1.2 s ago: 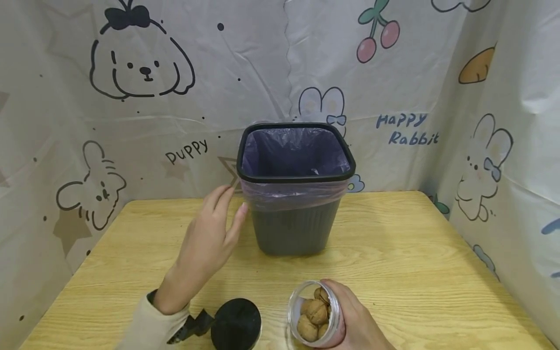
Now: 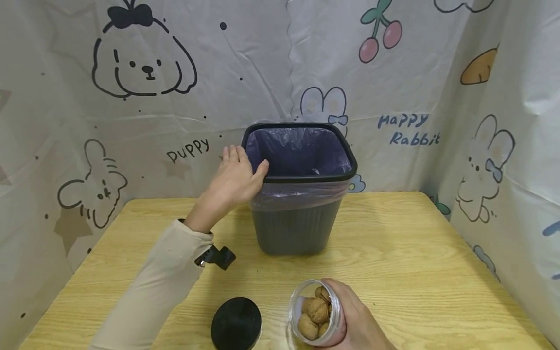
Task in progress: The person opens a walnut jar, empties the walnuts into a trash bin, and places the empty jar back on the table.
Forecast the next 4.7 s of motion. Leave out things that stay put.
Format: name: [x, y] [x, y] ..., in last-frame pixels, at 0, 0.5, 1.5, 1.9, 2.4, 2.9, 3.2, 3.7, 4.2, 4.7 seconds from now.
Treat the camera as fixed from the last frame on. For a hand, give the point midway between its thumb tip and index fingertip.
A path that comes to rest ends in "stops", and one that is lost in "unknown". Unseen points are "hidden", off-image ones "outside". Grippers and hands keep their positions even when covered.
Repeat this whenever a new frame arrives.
clear plastic jar: [318, 313] [322, 308] [375, 249] [388, 219] [392, 187] [387, 167] [385, 159] [379, 148] [376, 144] [376, 143]
bunch of walnuts: [315, 314] [320, 309] [373, 245] [386, 214] [387, 184] [379, 164] [376, 158] [371, 149] [367, 146] [365, 152]
right hand: [315, 308] [320, 302] [366, 247] [381, 218] [386, 188] [383, 168] [382, 161] [378, 150] [374, 146] [374, 146]

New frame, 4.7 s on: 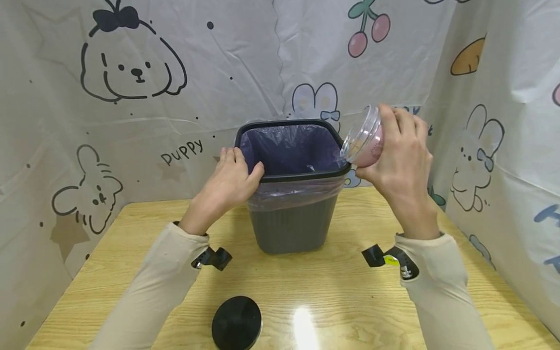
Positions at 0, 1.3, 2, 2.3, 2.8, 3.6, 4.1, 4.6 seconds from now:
clear plastic jar: [366, 138] [362, 135] [363, 136] [362, 136] [359, 135] [357, 135] stops
bunch of walnuts: [356, 147] hidden [341, 150] hidden hidden hidden hidden hidden
right hand: [364, 141] [360, 138] [360, 138] [360, 137] [359, 136] [356, 135] stops

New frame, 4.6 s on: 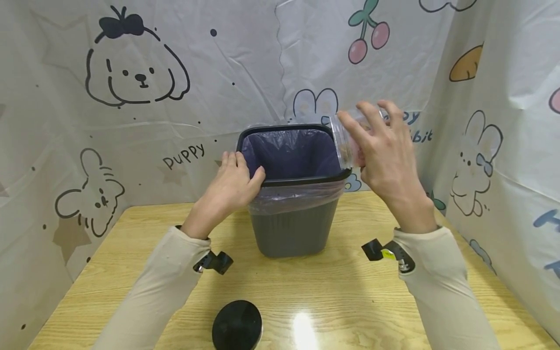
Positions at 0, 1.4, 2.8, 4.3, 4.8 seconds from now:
clear plastic jar: [354, 138] [350, 139] [359, 141] [363, 228] [345, 270]
right hand: [353, 136] [345, 139] [360, 143] [358, 229] [344, 267]

